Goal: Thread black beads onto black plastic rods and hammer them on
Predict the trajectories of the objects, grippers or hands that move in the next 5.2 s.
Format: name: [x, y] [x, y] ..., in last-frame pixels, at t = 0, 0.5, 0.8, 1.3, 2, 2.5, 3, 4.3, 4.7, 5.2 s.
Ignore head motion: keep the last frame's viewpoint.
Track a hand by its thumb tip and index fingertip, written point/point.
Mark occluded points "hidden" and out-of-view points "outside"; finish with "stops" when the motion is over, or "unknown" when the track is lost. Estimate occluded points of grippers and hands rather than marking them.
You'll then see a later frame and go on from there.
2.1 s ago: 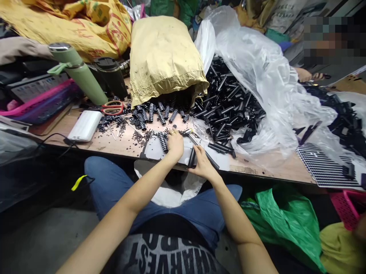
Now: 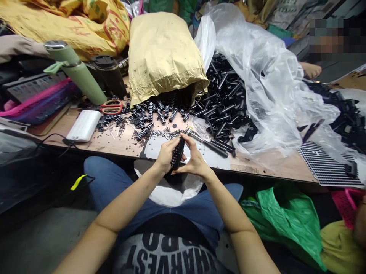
small hammer with black handle: [208, 144] [208, 144] [208, 144] [203, 144] [177, 162] [200, 147] [201, 152] stops
smooth black plastic rod: [180, 152] [179, 151] [183, 148] [182, 149] [175, 174] [168, 196] hidden hidden hidden hidden
beaded black plastic piece: [175, 155] [174, 154] [178, 147] [177, 149] [171, 174] [166, 198] hidden hidden hidden hidden
smooth black plastic rod: hidden hidden hidden hidden hidden hidden hidden [191, 133] [186, 142] [180, 151]
beaded black plastic piece: hidden hidden hidden hidden hidden hidden hidden [183, 121] [174, 139] [176, 155]
left hand: [182, 139]/[183, 141] [179, 140]/[184, 143] [179, 151]/[183, 145] [177, 151]/[182, 146] [183, 159]/[184, 146] [163, 137]/[166, 127] [163, 137]/[164, 129] [192, 124]/[189, 122] [178, 127]/[182, 124] [183, 137]/[185, 137]
right hand: [173, 175]/[183, 135] [169, 167]/[181, 137] [178, 158]/[184, 141] [205, 149]/[204, 154] [179, 166]/[181, 170] [203, 151]/[205, 153] [209, 131]/[212, 129] [186, 142]/[188, 116] [177, 158]/[189, 124] [173, 166]/[181, 134]

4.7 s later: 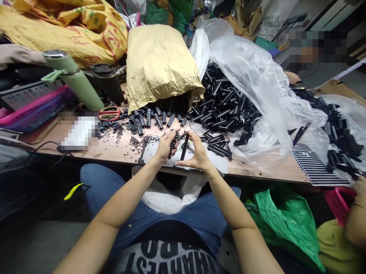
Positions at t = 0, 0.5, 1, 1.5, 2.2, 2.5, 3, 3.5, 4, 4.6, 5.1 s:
small hammer with black handle: [199, 156] [199, 156] [199, 156] [196, 165] [185, 161] [186, 158] [206, 158] [213, 165] stops
smooth black plastic rod: [185, 147] [179, 156] [182, 157] [182, 157] hidden hidden hidden hidden hidden hidden hidden
beaded black plastic piece: [173, 144] [175, 160] [175, 157] [176, 156] hidden hidden hidden hidden hidden hidden hidden
smooth black plastic rod: hidden hidden hidden hidden hidden hidden [186, 137] [186, 158] [184, 157] [176, 154] [178, 156]
beaded black plastic piece: hidden hidden hidden hidden hidden hidden hidden hidden [166, 133] [172, 156] [175, 158]
left hand: [177, 132]/[180, 130] [181, 143]/[184, 142] [179, 158]/[183, 149] [174, 159]/[180, 154] [184, 166]/[183, 150] [180, 157]/[182, 150] [181, 143]/[181, 147] [163, 126]/[165, 126] [170, 130]/[172, 129] [177, 138]/[181, 142] [181, 141]/[183, 141]
right hand: [176, 163]/[187, 130] [172, 171]/[179, 139] [177, 164]/[183, 147] [205, 169]/[204, 172] [184, 167]/[183, 168] [189, 165]/[189, 168] [196, 159]/[206, 146] [180, 168]/[190, 147] [178, 167]/[187, 145] [170, 171]/[177, 138] [172, 172]/[181, 139]

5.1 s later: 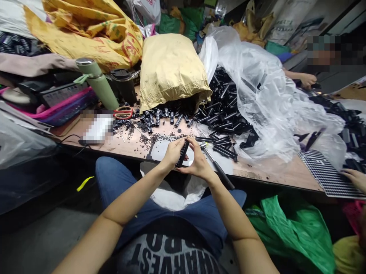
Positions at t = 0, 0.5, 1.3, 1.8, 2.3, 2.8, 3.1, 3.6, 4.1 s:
left hand: [187, 139]/[189, 140] [189, 142]/[191, 146] [86, 114]/[68, 101] [160, 140]/[158, 130] [93, 101]/[77, 103] [118, 102]/[105, 97] [111, 107]/[99, 101] [100, 108]/[89, 97] [88, 115]/[79, 103]

